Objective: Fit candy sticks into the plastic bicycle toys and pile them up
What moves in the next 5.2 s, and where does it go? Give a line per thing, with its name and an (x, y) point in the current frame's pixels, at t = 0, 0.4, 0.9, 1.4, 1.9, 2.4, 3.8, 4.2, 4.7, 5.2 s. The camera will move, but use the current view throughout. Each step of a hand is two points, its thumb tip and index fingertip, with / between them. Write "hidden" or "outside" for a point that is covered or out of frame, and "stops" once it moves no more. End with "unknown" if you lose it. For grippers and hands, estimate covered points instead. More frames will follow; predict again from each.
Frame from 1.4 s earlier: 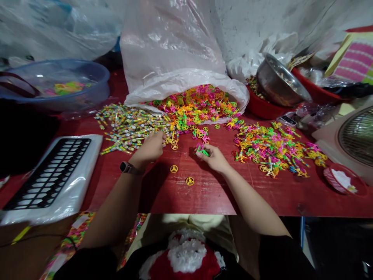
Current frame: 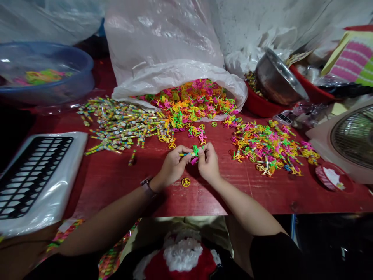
green plastic bicycle toy: (195, 153) (193, 148) (181, 138) (194, 154) (199, 164) (199, 161) (193, 162) (193, 164) (194, 157) hidden
wrapped candy stick: (185, 155) (181, 150) (171, 142) (190, 155) (189, 159) (188, 164) (185, 165) (185, 164) (187, 160) hidden
yellow toy wheel: (186, 182) (186, 182) (188, 172) (197, 153) (198, 152) (198, 156) (193, 158) (193, 158) (194, 155) hidden
left hand: (193, 155)/(192, 153) (189, 148)/(188, 147) (180, 139)/(179, 147) (194, 158)/(197, 152) (195, 161)/(196, 169) (199, 166)/(197, 168) (195, 164)/(189, 172) (196, 163)/(193, 170) (194, 161)/(195, 161) (160, 137)/(161, 132)
right hand: (198, 148)/(202, 154) (202, 141)/(202, 148) (183, 181)/(183, 176) (204, 157)/(200, 149) (202, 153)/(199, 147) (204, 160)/(201, 153) (200, 163)/(191, 155) (199, 161)/(189, 152) (199, 159)/(187, 149) (213, 145)/(207, 135)

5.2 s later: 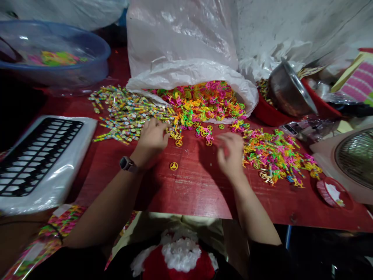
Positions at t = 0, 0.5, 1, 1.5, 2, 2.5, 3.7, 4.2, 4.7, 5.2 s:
orange bicycle toy with yellow wheels: hidden (194, 151) (206, 147) (212, 145) (210, 146) (209, 146) (212, 155) (207, 151) hidden hidden
bunch of wrapped candy sticks: hidden hidden hidden hidden hidden (166, 132) (194, 155) (195, 151) (187, 140) (196, 149)
pink bicycle toy with yellow wheels: hidden hidden hidden hidden hidden hidden (215, 134) (215, 134) (215, 134) (213, 146)
left hand: (170, 133)/(170, 128) (187, 150)/(190, 143) (172, 132)/(172, 132) (170, 130)/(173, 127) (177, 141)/(173, 136) (170, 135)/(162, 133) (203, 161)/(202, 156) (205, 158)/(200, 158) (197, 141)/(196, 143) (202, 153)/(197, 155)
right hand: (223, 148)/(218, 137) (196, 152)/(193, 147) (204, 149)/(207, 145) (211, 146)/(213, 139) (209, 146)/(214, 143) (209, 145)/(207, 143) (214, 151)/(210, 145) (208, 150)/(203, 145) (237, 137)/(239, 131) (215, 142)/(213, 143)

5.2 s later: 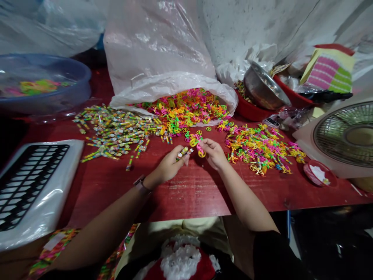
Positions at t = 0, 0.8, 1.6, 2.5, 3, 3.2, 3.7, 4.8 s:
bunch of wrapped candy sticks: (184, 152) (180, 155) (177, 151) (177, 148) (182, 153) (183, 154) (183, 155) (181, 159)
pink bicycle toy with yellow wheels: (198, 147) (196, 152) (221, 139) hidden hidden hidden hidden hidden
yellow bicycle toy with pink wheel: hidden hidden hidden (204, 135) (205, 144) (196, 147) (200, 146) (194, 157)
left hand: (190, 155)/(187, 158) (191, 156)/(187, 163) (185, 149)/(186, 155) (184, 148)/(182, 153) (189, 152)/(190, 155) (191, 154)/(191, 157) (191, 155)/(189, 153) (192, 158)/(188, 164)
right hand: (200, 143)/(200, 145) (196, 149)/(196, 150) (223, 135)/(223, 136) (199, 144)/(200, 134) (202, 146)/(206, 144) (201, 143)/(200, 147) (197, 149)/(199, 149) (194, 156)/(193, 159)

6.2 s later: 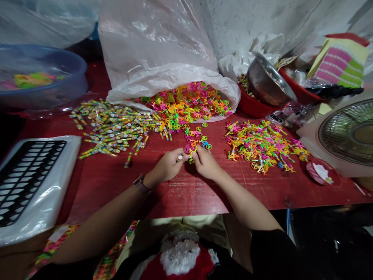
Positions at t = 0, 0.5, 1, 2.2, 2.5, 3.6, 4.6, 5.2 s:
bunch of wrapped candy sticks: (180, 157) (180, 156) (181, 153) (188, 155) (186, 156) (204, 152) hidden hidden
yellow bicycle toy with pink wheel: (191, 154) (190, 153) (201, 150) hidden hidden hidden hidden hidden
blue bicycle toy with green wheels: (206, 143) (206, 143) hidden (195, 152) (194, 154) (215, 150) (215, 150) hidden
orange bicycle toy with pink wheels: hidden hidden hidden hidden hidden (192, 145) (195, 148) (200, 147)
pair of wrapped candy sticks: hidden hidden hidden hidden hidden hidden (161, 143) (187, 149)
left hand: (189, 157)/(188, 159) (190, 155)/(190, 157) (190, 151)/(189, 155) (192, 156)/(195, 156) (192, 157)/(193, 157) (181, 142)/(183, 138) (165, 146)/(160, 137) (190, 153)/(188, 153)
right hand: (191, 153)/(191, 155) (191, 153)/(192, 156) (203, 146)/(204, 150) (196, 146)/(195, 147) (195, 148)/(195, 152) (246, 130)/(246, 132) (194, 151)/(195, 152) (200, 143)/(201, 137)

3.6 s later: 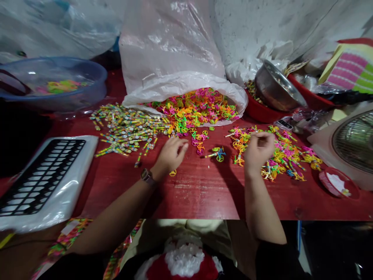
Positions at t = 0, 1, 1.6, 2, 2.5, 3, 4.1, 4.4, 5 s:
orange bicycle toy with pink wheels: (199, 148) (201, 151) (207, 150) (205, 150) (204, 151) (203, 152) hidden hidden hidden
pair of wrapped candy sticks: hidden (169, 145) (194, 152) (195, 153) (194, 155) (192, 155) (186, 144) (191, 150) (192, 155)
pink plastic bicycle toy: hidden hidden hidden hidden hidden hidden (207, 134) (197, 148) (195, 150)
left hand: (188, 145)/(191, 141) (173, 148)/(168, 140) (197, 156)/(195, 156) (199, 158)/(197, 160) (196, 157)/(197, 158) (195, 158)/(196, 158) (187, 147)/(187, 153) (193, 152)/(196, 154) (194, 157)/(196, 161)
right hand: (253, 135)/(254, 137) (200, 154)/(202, 155) (208, 147)/(208, 140) (207, 146)/(207, 143) (206, 146)/(202, 142) (204, 149)/(201, 144) (207, 136)/(204, 135) (196, 145)/(197, 148) (194, 148)/(198, 152)

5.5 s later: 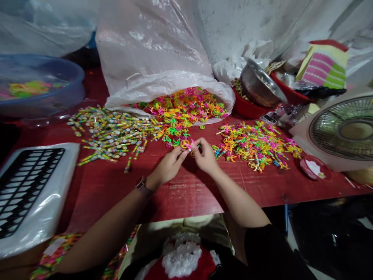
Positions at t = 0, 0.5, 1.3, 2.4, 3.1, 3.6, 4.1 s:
pile of bicycle toys with candy sticks: (256, 145) (262, 145) (274, 145) (276, 142) (275, 146) stops
green bicycle toy with pink and yellow wheels: hidden hidden hidden hidden (179, 144) (190, 141) (191, 141)
wrapped candy stick: hidden hidden hidden hidden (149, 140) (180, 150) (182, 147)
left hand: (186, 152)/(188, 153) (182, 151)/(180, 149) (184, 152)/(182, 152) (146, 146)/(137, 144) (154, 144)/(150, 146) (180, 150)/(175, 145) (184, 152)/(188, 154)
right hand: (195, 142)/(197, 146) (211, 151)/(213, 142) (224, 135)/(225, 127) (252, 149)/(253, 143) (179, 147)/(177, 144) (190, 141)/(194, 142) (190, 143)/(189, 142)

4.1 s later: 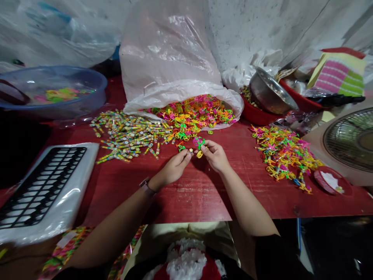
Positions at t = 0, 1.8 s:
green bicycle toy with pink and yellow wheels: (200, 146) (245, 146)
left hand: (193, 156)/(196, 158) (169, 148)/(166, 149)

